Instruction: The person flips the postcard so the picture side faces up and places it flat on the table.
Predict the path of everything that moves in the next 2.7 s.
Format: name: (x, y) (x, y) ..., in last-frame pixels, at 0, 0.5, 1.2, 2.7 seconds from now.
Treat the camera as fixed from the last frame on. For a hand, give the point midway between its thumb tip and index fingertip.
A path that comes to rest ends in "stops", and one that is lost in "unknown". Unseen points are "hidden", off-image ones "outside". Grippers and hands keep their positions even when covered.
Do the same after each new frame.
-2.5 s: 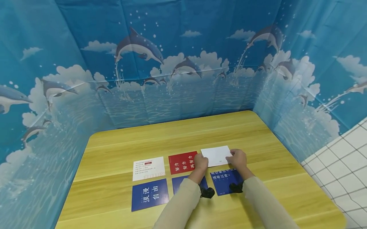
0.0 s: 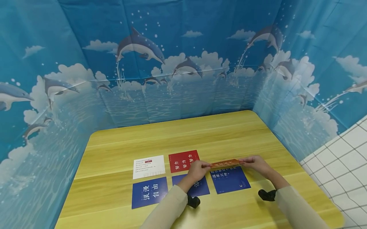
red postcard with white back: (225, 163) (224, 164) (222, 161) (219, 156)
right hand: (246, 162) (246, 163) (242, 160) (236, 159)

